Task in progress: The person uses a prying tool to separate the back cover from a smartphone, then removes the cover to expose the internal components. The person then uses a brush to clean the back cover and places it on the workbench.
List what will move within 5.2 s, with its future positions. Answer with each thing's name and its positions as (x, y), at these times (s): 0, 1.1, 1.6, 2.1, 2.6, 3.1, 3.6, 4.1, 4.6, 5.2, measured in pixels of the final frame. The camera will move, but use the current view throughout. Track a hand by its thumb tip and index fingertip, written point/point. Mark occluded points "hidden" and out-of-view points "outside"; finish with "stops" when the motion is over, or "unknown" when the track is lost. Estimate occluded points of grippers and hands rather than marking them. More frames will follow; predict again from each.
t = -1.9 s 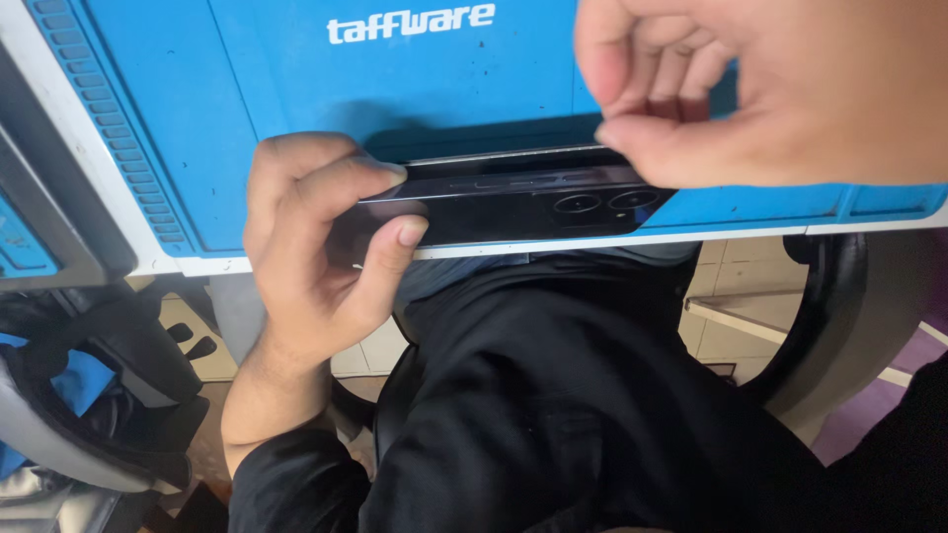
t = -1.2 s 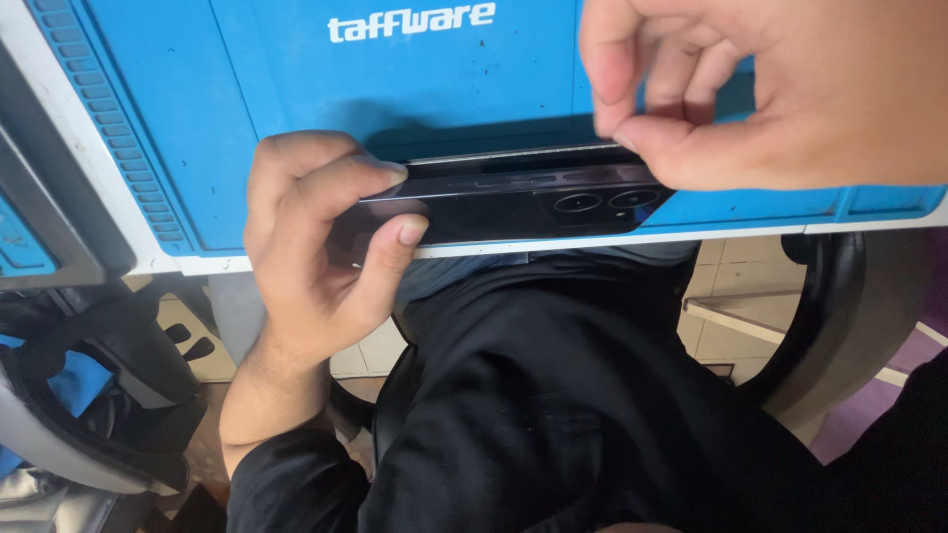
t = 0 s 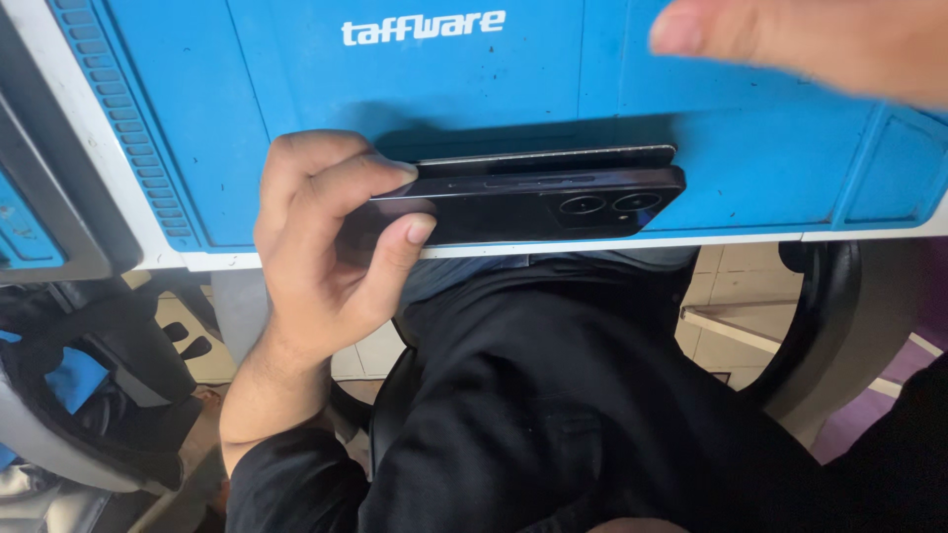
right hand: (691, 50)/(672, 53) (629, 138)/(579, 136) (626, 137)/(576, 131) (624, 142)/(592, 134) (615, 141)/(598, 136) (618, 132)/(583, 110) (632, 130)/(595, 75) (645, 130)/(604, 91) (646, 131)/(601, 93) (609, 140)/(591, 112)

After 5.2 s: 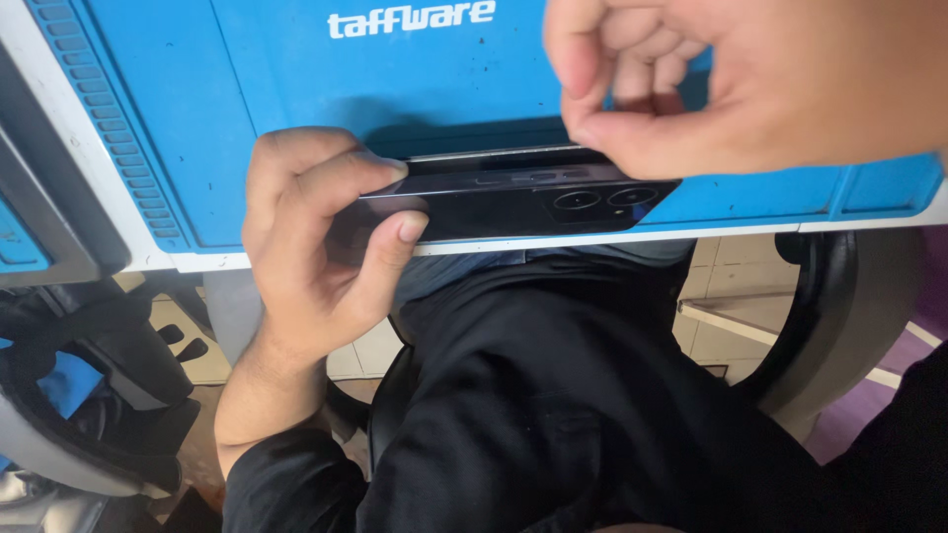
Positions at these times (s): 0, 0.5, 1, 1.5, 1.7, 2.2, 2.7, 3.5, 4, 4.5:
right hand: (599, 133)/(581, 104) (626, 131)/(591, 108) (650, 83)/(626, 70) (597, 157)/(571, 139) (600, 166)/(570, 151) (642, 76)/(641, 74) (613, 144)/(580, 138) (637, 156)/(586, 140) (633, 98)/(600, 86) (617, 144)/(573, 139)

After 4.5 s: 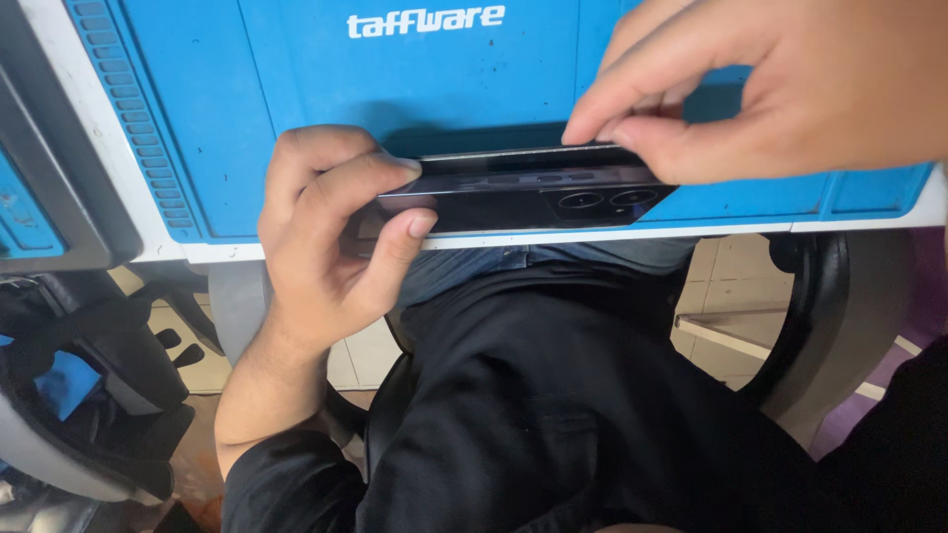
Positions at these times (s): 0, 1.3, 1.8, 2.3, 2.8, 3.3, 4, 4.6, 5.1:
right hand: (624, 143)/(582, 139) (635, 134)/(584, 117) (634, 124)/(596, 101) (612, 109)/(582, 82) (631, 124)/(585, 87) (632, 125)/(597, 93) (632, 123)/(607, 93) stops

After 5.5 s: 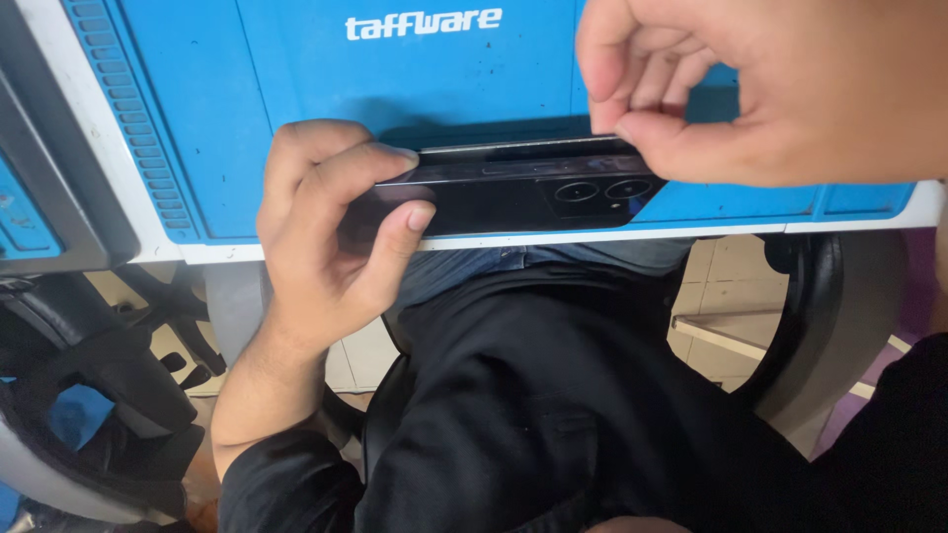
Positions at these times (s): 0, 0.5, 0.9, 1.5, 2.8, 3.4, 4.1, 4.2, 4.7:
right hand: (627, 124)/(607, 93) (612, 129)/(602, 91) (633, 118)/(610, 93) (602, 114)/(588, 92) (630, 127)/(597, 122) (621, 136)/(600, 127) (613, 127)/(588, 121) (609, 141)/(599, 131) (623, 136)/(598, 130)

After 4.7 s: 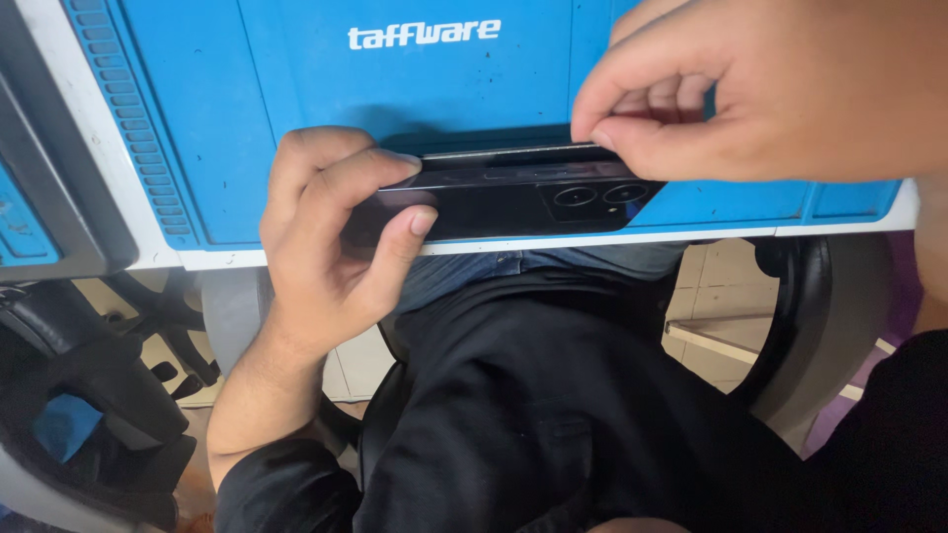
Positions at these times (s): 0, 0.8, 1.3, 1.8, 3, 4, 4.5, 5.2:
right hand: (621, 145)/(597, 140) (626, 140)/(594, 139) (618, 123)/(596, 109) (623, 142)/(589, 137) (619, 139)/(588, 136) (665, 141)/(624, 134) (607, 154)/(640, 137) (646, 136)/(622, 126)

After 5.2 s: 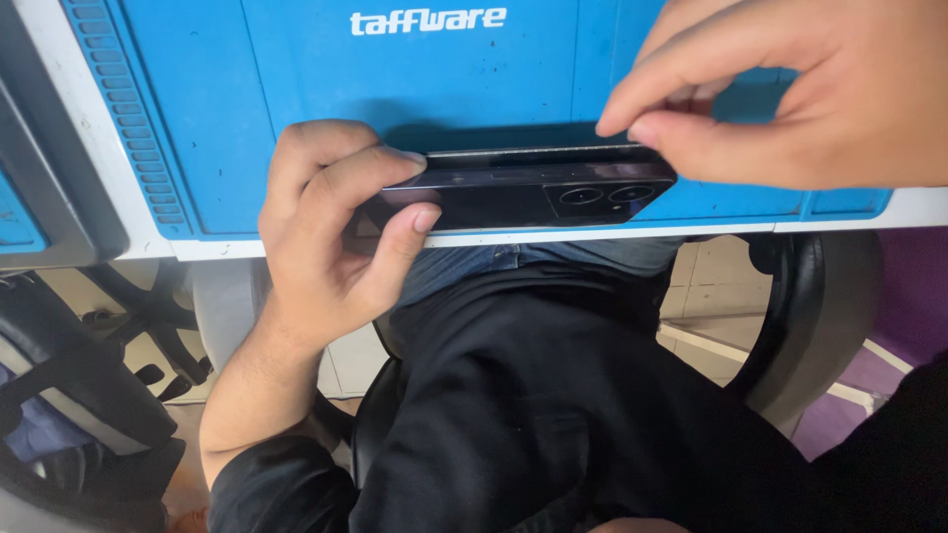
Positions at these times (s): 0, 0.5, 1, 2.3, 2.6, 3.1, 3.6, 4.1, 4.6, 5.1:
right hand: (651, 129)/(627, 118) (635, 139)/(607, 132) (634, 134)/(606, 130) (635, 130)/(609, 86) (626, 133)/(617, 86) (613, 142)/(608, 89) (604, 139)/(605, 86) (613, 142)/(611, 87) (645, 109)/(620, 98) (616, 138)/(596, 126)

